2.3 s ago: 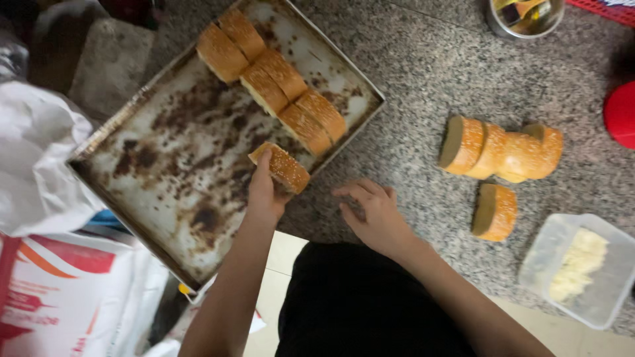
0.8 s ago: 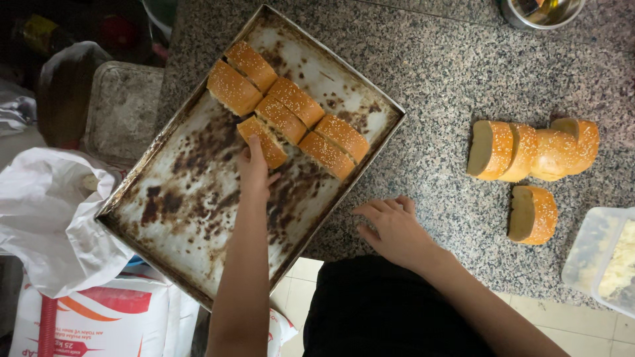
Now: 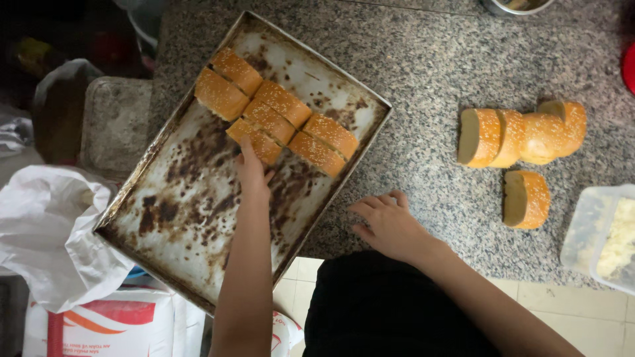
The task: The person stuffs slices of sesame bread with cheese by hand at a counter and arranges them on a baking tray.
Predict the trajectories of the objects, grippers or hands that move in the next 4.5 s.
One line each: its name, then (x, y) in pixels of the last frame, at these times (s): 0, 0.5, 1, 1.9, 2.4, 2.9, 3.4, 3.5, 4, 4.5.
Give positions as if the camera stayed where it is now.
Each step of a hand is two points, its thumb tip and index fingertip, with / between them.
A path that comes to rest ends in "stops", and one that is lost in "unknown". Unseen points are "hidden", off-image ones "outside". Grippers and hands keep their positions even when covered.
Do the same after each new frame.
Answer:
sesame bread slice: (527, 199) (527, 199) (530, 205) (616, 221) (618, 233) (613, 236) outside outside outside outside
left hand: (245, 140)/(243, 154) (393, 183)/(374, 155) (525, 188)/(517, 169) (612, 216)/(605, 188) (600, 208)/(624, 208) (596, 212)/(619, 211) outside outside outside outside
right hand: (357, 229)/(352, 208) (398, 222)/(401, 201) (508, 233)/(499, 227) (629, 258)/(604, 233) (614, 251)/(612, 246) (625, 232)/(624, 229) outside outside outside outside

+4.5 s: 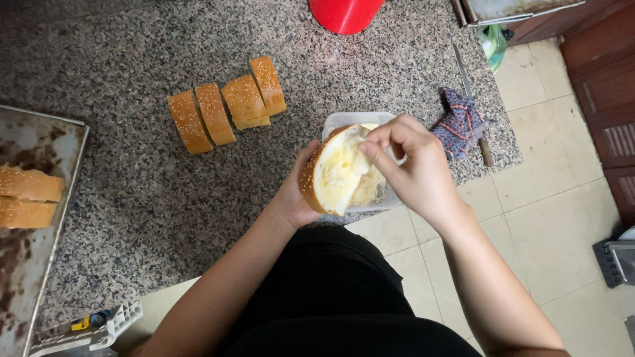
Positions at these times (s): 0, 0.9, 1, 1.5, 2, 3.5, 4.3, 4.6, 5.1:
left hand: (315, 140)/(354, 143) (310, 140)/(350, 141) (309, 140)/(350, 140) (306, 140)/(349, 138) (307, 139)/(345, 138) (311, 136)/(350, 133) (310, 136)/(348, 136) (302, 135)/(344, 133) (305, 140)/(344, 136)
right hand: (362, 150)/(368, 146) (368, 152)/(365, 141) (363, 159)/(363, 148) (359, 146)/(363, 138) (340, 167)/(343, 153) (329, 199)/(333, 188) (358, 165)/(346, 155) (376, 167)/(362, 159) (376, 167)/(353, 144)

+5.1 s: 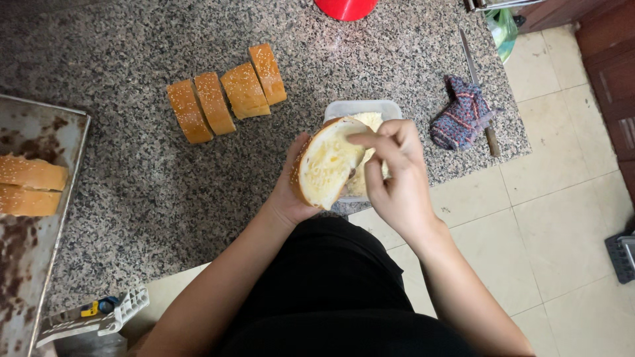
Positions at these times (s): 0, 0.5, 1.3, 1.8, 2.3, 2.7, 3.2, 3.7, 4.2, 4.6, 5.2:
sesame bread slice: (328, 162) (326, 161) (319, 141) (339, 178) (306, 163) (301, 158) (306, 158) (329, 162) stops
left hand: (304, 133)/(344, 130) (301, 133)/(341, 129) (305, 151)/(284, 108) (334, 168)/(328, 123) (289, 132)/(319, 133) (270, 131)/(308, 131) (278, 132)/(314, 131) (303, 132)/(339, 133) (306, 134)/(341, 134) (306, 134)/(343, 132) (300, 134)/(337, 134)
right hand: (376, 162)/(352, 138) (384, 156)/(365, 138) (345, 170)/(340, 144) (362, 171)/(346, 153) (376, 134)/(365, 132) (353, 163)/(358, 159) (368, 140)/(372, 139) (342, 165)/(339, 153) (335, 177)/(338, 165) (344, 151)/(348, 145) (346, 163)/(351, 158)

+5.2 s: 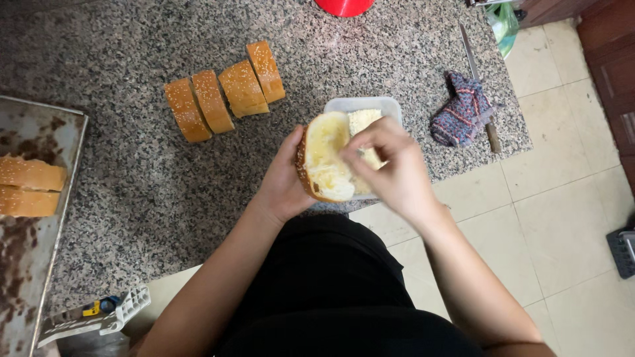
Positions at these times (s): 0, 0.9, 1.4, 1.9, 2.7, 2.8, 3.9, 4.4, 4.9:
sesame bread slice: (326, 157) (304, 148) (315, 153) (325, 158) (314, 152) (310, 151) (312, 150) (317, 154) (318, 154)
left hand: (299, 128)/(336, 128) (273, 123)/(312, 119) (284, 127)/(321, 126) (298, 129)/(335, 127) (285, 125)/(323, 124) (280, 124)/(317, 122) (281, 125)/(317, 122) (288, 126)/(324, 124) (288, 125)/(326, 124)
right hand: (345, 157)/(351, 152) (362, 142)/(367, 141) (365, 136)/(366, 133) (340, 157)/(325, 145) (387, 127)/(377, 115) (393, 127)/(391, 120) (367, 128)/(369, 128) (355, 134)/(340, 122) (343, 167)/(336, 155)

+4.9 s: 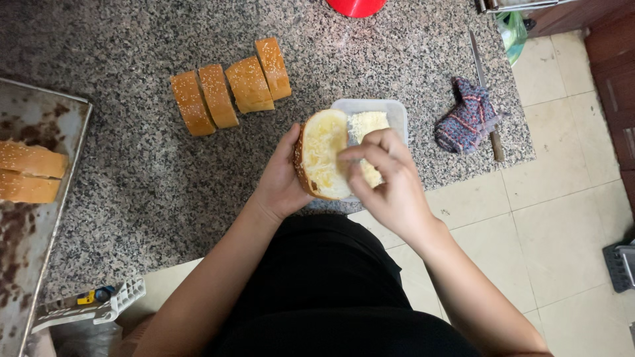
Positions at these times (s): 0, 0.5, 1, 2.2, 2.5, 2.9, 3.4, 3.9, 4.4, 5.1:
sesame bread slice: (324, 155) (323, 154) (321, 153) (323, 154) (323, 153) (322, 156) (318, 157) (313, 157) (327, 164) (291, 173)
left hand: (297, 125)/(334, 126) (294, 125)/(332, 126) (293, 123)/(334, 125) (294, 125)/(334, 125) (294, 125)/(332, 126) (290, 128)/(328, 128) (285, 132)/(323, 132) (283, 132)/(319, 131) (300, 137)/(334, 135) (266, 145)/(300, 141)
right hand: (351, 169)/(344, 156) (342, 159)/(346, 149) (335, 170)/(333, 159) (388, 152)/(367, 135) (389, 133)/(386, 126) (353, 140)/(354, 137) (344, 129)/(346, 126) (352, 127)/(353, 123) (357, 148)/(347, 133) (342, 159)/(327, 142)

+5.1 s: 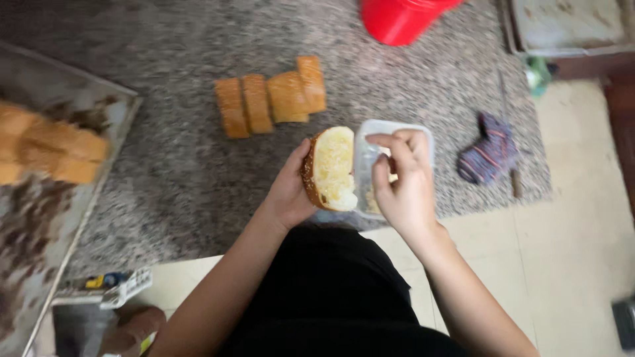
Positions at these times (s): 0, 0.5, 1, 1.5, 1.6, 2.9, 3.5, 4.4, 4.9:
sesame bread slice: (330, 169) (149, 176) (90, 192) (97, 188) (94, 187) (67, 193) stops
sesame bread slice: (231, 108) (231, 108) (231, 108) (231, 108) (231, 108) (231, 108) (251, 116) (243, 157) (298, 158)
left hand: (307, 141)/(339, 141) (106, 169)/(137, 153) (56, 183)/(68, 197) (71, 176)/(74, 196) (55, 176)/(77, 187) (110, 156)/(80, 144) (255, 91)/(249, 79) (238, 161)/(222, 129) (263, 142)/(296, 130)
right hand: (382, 159)/(370, 141) (209, 189)/(197, 183) (151, 208)/(149, 192) (154, 214)/(153, 197) (154, 216)/(154, 199) (171, 217)/(172, 195) (231, 210)/(238, 196) (269, 172)/(269, 165) (355, 202)/(349, 183)

